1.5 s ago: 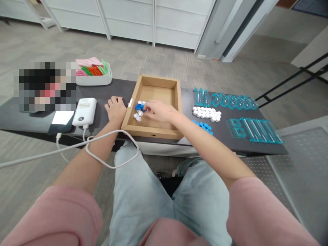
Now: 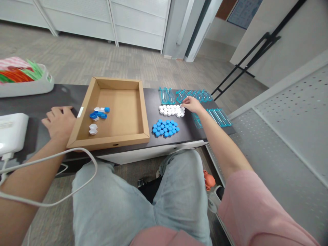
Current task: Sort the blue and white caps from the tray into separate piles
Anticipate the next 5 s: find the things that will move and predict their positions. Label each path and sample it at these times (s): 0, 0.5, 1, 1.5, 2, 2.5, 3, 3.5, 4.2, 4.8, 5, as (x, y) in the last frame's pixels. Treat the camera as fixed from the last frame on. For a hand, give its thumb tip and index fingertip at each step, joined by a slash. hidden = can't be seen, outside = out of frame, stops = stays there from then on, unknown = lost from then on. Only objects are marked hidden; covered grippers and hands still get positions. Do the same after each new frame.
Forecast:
white cap: (93, 126) (93, 126) (93, 126) (100, 120) (191, 110) (185, 114) stops
white cap: (93, 131) (93, 131) (93, 131) (93, 131) (93, 131) (93, 131) (93, 131) (92, 125) (190, 102) (187, 111) (186, 110)
left hand: (69, 112)/(70, 109) (71, 111)/(71, 109) (79, 113)/(74, 108) (72, 110)/(72, 109) (70, 113)/(70, 110) (70, 112)/(69, 109) (73, 111)/(71, 109) (81, 113)/(75, 108) (72, 111)/(71, 109) (68, 112)/(69, 109) (68, 112)/(69, 109)
right hand: (182, 105)/(183, 103) (184, 101)/(183, 100) (98, 130)/(97, 129) (99, 122)/(93, 121) (189, 110)/(191, 110) (186, 116)/(187, 116) (175, 111)/(176, 110) (97, 126)/(95, 124) (188, 104)/(190, 102) (188, 109)/(187, 107) (187, 111)/(186, 108)

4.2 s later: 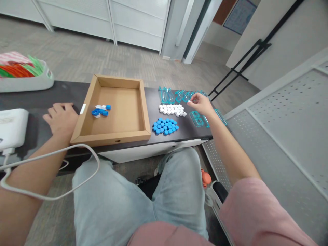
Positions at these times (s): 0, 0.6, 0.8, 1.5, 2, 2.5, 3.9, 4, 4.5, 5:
white cap: (189, 102) (186, 110) stops
blue cap: (105, 113) (105, 113) (105, 113) (105, 113) (110, 109) (184, 116) hidden hidden hidden (179, 125)
blue cap: (108, 107) (108, 107) (108, 107) (108, 107) (108, 107) (108, 107) (108, 107) (108, 107) (118, 98) (185, 129)
left hand: (73, 108)/(71, 106) (69, 109)/(68, 106) (69, 109)/(69, 106) (75, 108)/(72, 106) (80, 110)/(75, 105) (71, 109)/(72, 106) (78, 109)/(74, 105) (80, 110)/(75, 105) (82, 110)/(77, 105) (71, 109)/(70, 106)
right hand: (187, 104)/(189, 102) (187, 109)/(186, 107) (186, 110)/(184, 108) (143, 112)/(143, 107) (109, 112)/(106, 110) (183, 114)/(183, 114) (154, 114)/(154, 113) (130, 111)/(128, 107) (118, 103)/(117, 98) (183, 130)/(183, 127)

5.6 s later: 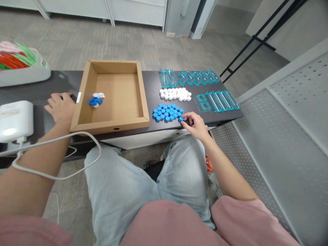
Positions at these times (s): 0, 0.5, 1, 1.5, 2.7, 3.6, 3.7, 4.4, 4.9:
blue cap: (99, 101) (99, 101) (99, 101) (103, 99) (184, 115) hidden hidden (183, 115) (183, 115)
white cap: (101, 95) (101, 95) (101, 95) (101, 95) (101, 95) (102, 94) (104, 91) (182, 81) (190, 90)
left hand: (70, 100)/(69, 97) (72, 98)/(70, 96) (78, 98)/(73, 96) (81, 99)/(76, 95) (68, 99)/(71, 95) (81, 99)/(76, 95) (82, 100)/(76, 95) (71, 98)/(72, 97) (68, 100)/(68, 97)
right hand: (181, 122)/(181, 117) (180, 121)/(181, 117) (133, 104)/(132, 101) (108, 103)/(105, 99) (183, 119)/(185, 112) (106, 94)/(103, 90) (104, 94)/(102, 92) (182, 81)/(180, 80) (191, 90)/(191, 89)

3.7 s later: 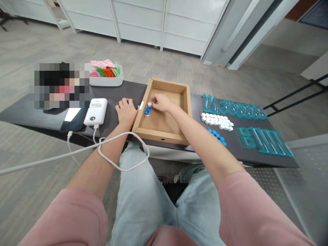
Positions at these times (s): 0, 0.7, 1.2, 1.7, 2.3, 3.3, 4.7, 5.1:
white cap: (153, 103) (229, 111) (229, 120) (231, 124) (230, 122) hidden hidden hidden
blue cap: (147, 112) (147, 112) (147, 112) (147, 112) (147, 112) (161, 106) (225, 140) (225, 140)
left hand: (136, 106)/(132, 101) (130, 104)/(128, 102) (128, 104)/(125, 101) (128, 103)/(128, 100) (129, 104)/(128, 100) (137, 106)/(132, 100) (133, 103)/(129, 101) (136, 106)/(132, 100)
right hand: (153, 105)/(151, 103) (228, 111)/(225, 109) (230, 120)/(231, 119) (233, 122)/(232, 120) (228, 122)/(230, 122) (158, 108)/(155, 104) (229, 140)/(231, 136) (156, 114)/(152, 112)

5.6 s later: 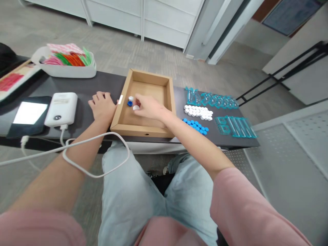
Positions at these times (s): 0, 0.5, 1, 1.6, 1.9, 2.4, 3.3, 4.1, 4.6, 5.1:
white cap: (136, 108) (220, 107) (208, 108) (211, 106) hidden hidden hidden hidden hidden hidden
blue cap: (130, 104) (130, 104) (130, 104) (130, 104) (130, 104) (130, 104) (218, 122) (208, 133) stops
left hand: (115, 100)/(111, 95) (109, 98)/(106, 95) (108, 98)/(104, 94) (108, 98)/(107, 95) (110, 97)/(107, 96) (117, 100)/(112, 95) (108, 99)/(107, 95) (107, 97)/(106, 93) (110, 97)/(108, 94) (110, 97)/(107, 95)
right hand: (136, 110)/(133, 107) (216, 107)/(221, 107) (207, 109)/(208, 109) (212, 107)/(209, 107) (212, 106)/(209, 105) (140, 108)/(139, 105) (215, 121)/(218, 120) (205, 137)/(209, 131) (199, 140)/(205, 127) (203, 136)/(207, 125)

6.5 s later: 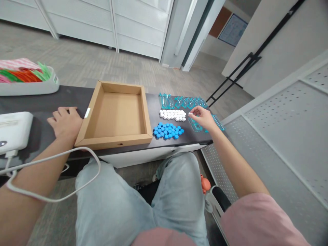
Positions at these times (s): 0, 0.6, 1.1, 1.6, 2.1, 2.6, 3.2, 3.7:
right hand: (188, 114)/(191, 114) (187, 118)/(188, 116) (159, 140)/(166, 123) (151, 132)/(151, 126) (155, 130)/(156, 125) (162, 135)/(167, 124) (177, 139)/(182, 125) (178, 139)/(182, 127)

